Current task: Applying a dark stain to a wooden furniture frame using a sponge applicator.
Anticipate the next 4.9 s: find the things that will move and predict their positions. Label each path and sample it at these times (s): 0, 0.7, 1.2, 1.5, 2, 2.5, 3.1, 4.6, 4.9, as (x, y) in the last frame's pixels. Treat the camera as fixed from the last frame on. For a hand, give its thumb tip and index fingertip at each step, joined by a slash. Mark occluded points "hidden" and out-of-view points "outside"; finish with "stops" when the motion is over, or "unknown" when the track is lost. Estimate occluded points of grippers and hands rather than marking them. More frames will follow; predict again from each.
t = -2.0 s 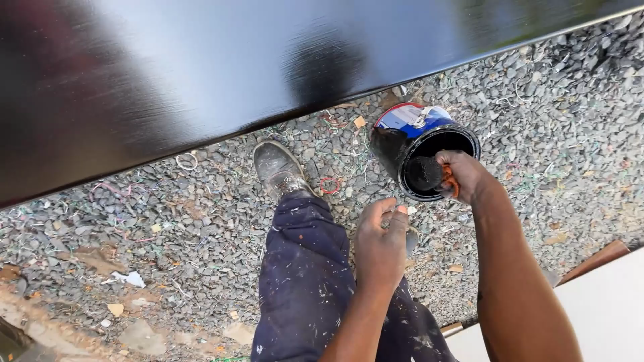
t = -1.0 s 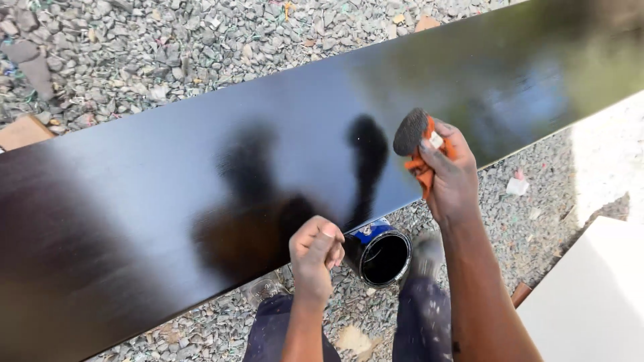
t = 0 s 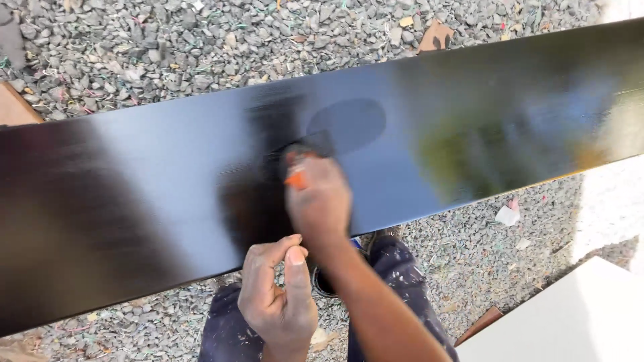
open paint can with blue label: (327, 278) (327, 278) (327, 278) (327, 278) (327, 278) hidden hidden (324, 260) (307, 282)
sponge applicator with orange cloth: (298, 166) (224, 194) (530, 115) (246, 159) (540, 94) (354, 113) (415, 77) (348, 264) (323, 304)
left hand: (293, 253)/(299, 245) (371, 245)/(374, 236) (407, 219)/(403, 203) (428, 211)/(423, 192) (415, 202)/(408, 187) (424, 184)/(418, 168) (367, 181)/(364, 166) (312, 301)/(294, 285) (282, 321)/(271, 304)
right hand: (299, 169)/(303, 182) (226, 209)/(224, 197) (535, 117)/(538, 111) (245, 180)/(242, 159) (544, 93)/(550, 87) (361, 121)/(357, 128) (418, 73)/(417, 68) (349, 262)/(353, 258) (324, 304)/(326, 300)

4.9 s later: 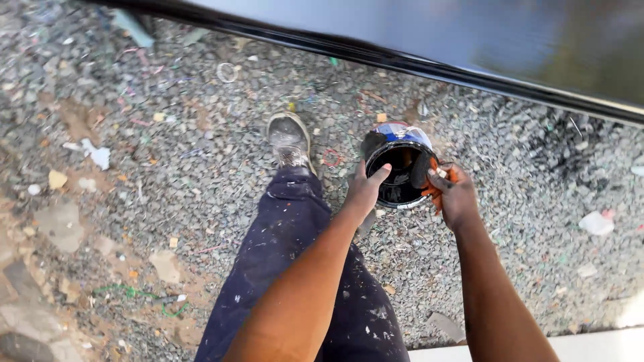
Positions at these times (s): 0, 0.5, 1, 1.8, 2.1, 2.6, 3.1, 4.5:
open paint can with blue label: (399, 166) (298, 152) (284, 121) stops
sponge applicator with orange cloth: (428, 175) (318, 160) (280, 132) (292, 114) (287, 116) (279, 136) (275, 137) outside
left hand: (391, 162)/(364, 161) (258, 146)/(248, 148) (210, 175)/(224, 173) (233, 175)/(244, 169) (232, 174)/(244, 169) (227, 170)/(238, 165) (213, 165)/(226, 158) (129, 46)/(141, 83)
right hand: (431, 173)/(432, 174) (317, 158)/(323, 157) (281, 130)/(285, 132) (293, 120)/(291, 115) (290, 119)/(282, 115) (282, 131)/(277, 126) (277, 129)/(275, 134) outside

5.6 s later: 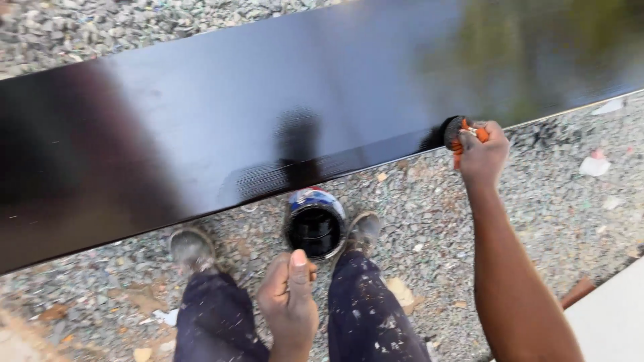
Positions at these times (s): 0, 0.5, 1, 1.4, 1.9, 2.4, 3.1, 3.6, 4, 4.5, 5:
open paint can with blue label: (315, 223) (315, 223) (315, 223) (315, 223) (315, 223) (315, 223) (315, 223) (319, 225) (397, 210) (429, 203) (419, 202)
sponge applicator with orange cloth: (462, 136) (141, 214) (484, 123) (346, 150) (292, 151) (438, 105) (291, 240) (339, 238) (417, 231) (440, 218) (409, 198)
left hand: (299, 258)/(317, 273) (174, 268)/(201, 290) (298, 221)/(308, 214) (261, 224)/(277, 219) (248, 218)/(263, 216) (283, 219)/(296, 216) (229, 272)/(240, 285) (311, 225)/(287, 227) (407, 209)/(373, 204) (429, 213)/(399, 205) (402, 214)/(382, 207)
right hand: (463, 132)/(468, 134) (143, 228)/(145, 219) (490, 128)/(492, 125) (352, 152)/(350, 153) (298, 155)/(295, 161) (440, 104)/(445, 100) (285, 247)/(297, 238) (336, 237)/(343, 237) (421, 230)/(420, 232) (443, 220)/(444, 220) (410, 202)/(412, 197)

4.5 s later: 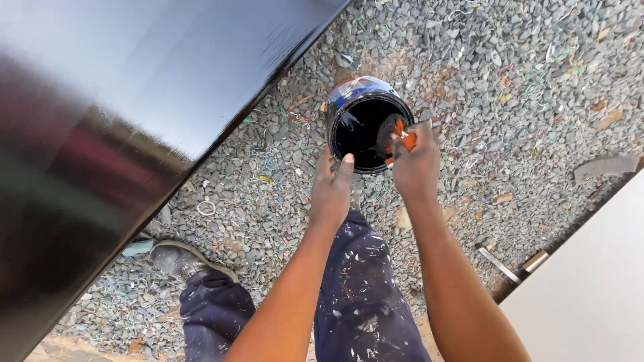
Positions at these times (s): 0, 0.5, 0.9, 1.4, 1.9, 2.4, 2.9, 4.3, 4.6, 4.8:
sponge applicator with orange cloth: (395, 136) (368, 118) (369, 121) (364, 147) (369, 149) (350, 172) (47, 134) outside outside (60, 107)
left hand: (350, 152)/(326, 149) (322, 167)/(309, 161) (317, 177)/(306, 170) (305, 168)/(319, 165) (307, 166)/(323, 162) (278, 226)/(297, 208) outside outside outside outside
right hand: (400, 138)/(405, 135) (371, 122)/(373, 114) (372, 119)/(374, 115) (366, 141)/(363, 135) (368, 138)/(370, 139) (337, 165)/(342, 163) (51, 143)/(33, 108) outside outside (66, 121)/(69, 116)

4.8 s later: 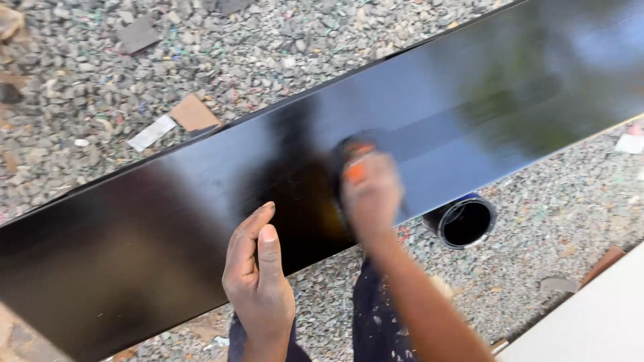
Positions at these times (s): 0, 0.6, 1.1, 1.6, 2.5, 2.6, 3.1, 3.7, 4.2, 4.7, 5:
open paint can with blue label: (461, 220) (461, 220) (461, 220) (461, 220) (461, 220) (461, 220) (461, 220) (437, 234) (319, 274) (310, 271) (310, 271)
sponge applicator with orange cloth: (356, 160) (299, 170) (531, 55) (283, 145) (148, 180) (159, 208) (468, 254) (468, 234) (343, 277) (308, 276) (308, 266)
left hand: (265, 232)/(271, 209) (246, 231)/(251, 207) (322, 204)/(325, 182) (352, 180)/(350, 156) (160, 319)/(188, 279) (148, 353)/(183, 309) (416, 319)/(409, 304) (436, 251)/(411, 245) (305, 314)/(294, 306) outside/(290, 346) outside/(283, 337)
right hand: (354, 169)/(359, 167) (297, 171)/(298, 175) (538, 57)/(542, 53) (278, 154)/(279, 172) (150, 192)/(158, 163) (152, 224)/(172, 193) (470, 259)/(469, 255) (467, 237)/(466, 235) (343, 282)/(344, 272) (313, 281)/(313, 282) (311, 269)/(310, 264)

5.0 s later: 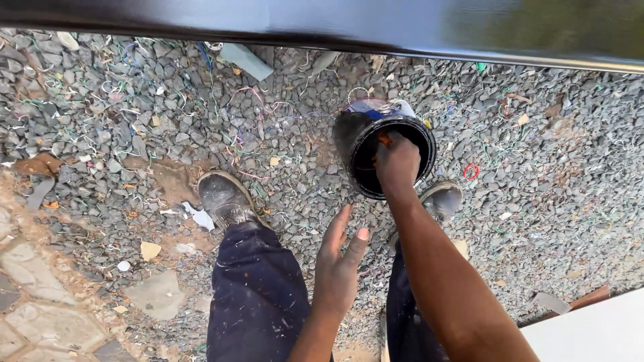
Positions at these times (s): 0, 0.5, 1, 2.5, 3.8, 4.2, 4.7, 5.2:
open paint can with blue label: (384, 148) (384, 148) (384, 148) (384, 148) (382, 145) (422, 191) (604, 359) outside
sponge applicator with orange cloth: (382, 143) (380, 155) (386, 173) (386, 177) (421, 159) (470, 214) outside outside
left hand: (364, 229)/(346, 202) (340, 224)/(330, 199) (329, 222)/(325, 198) (303, 215)/(315, 197) (360, 184)/(342, 183) (415, 234)/(381, 225) outside unknown
right hand: (386, 146)/(382, 143) (386, 149)/(380, 149) (390, 165)/(398, 169) (396, 163)/(397, 166) (427, 150)/(423, 139) (487, 211)/(470, 203) outside outside

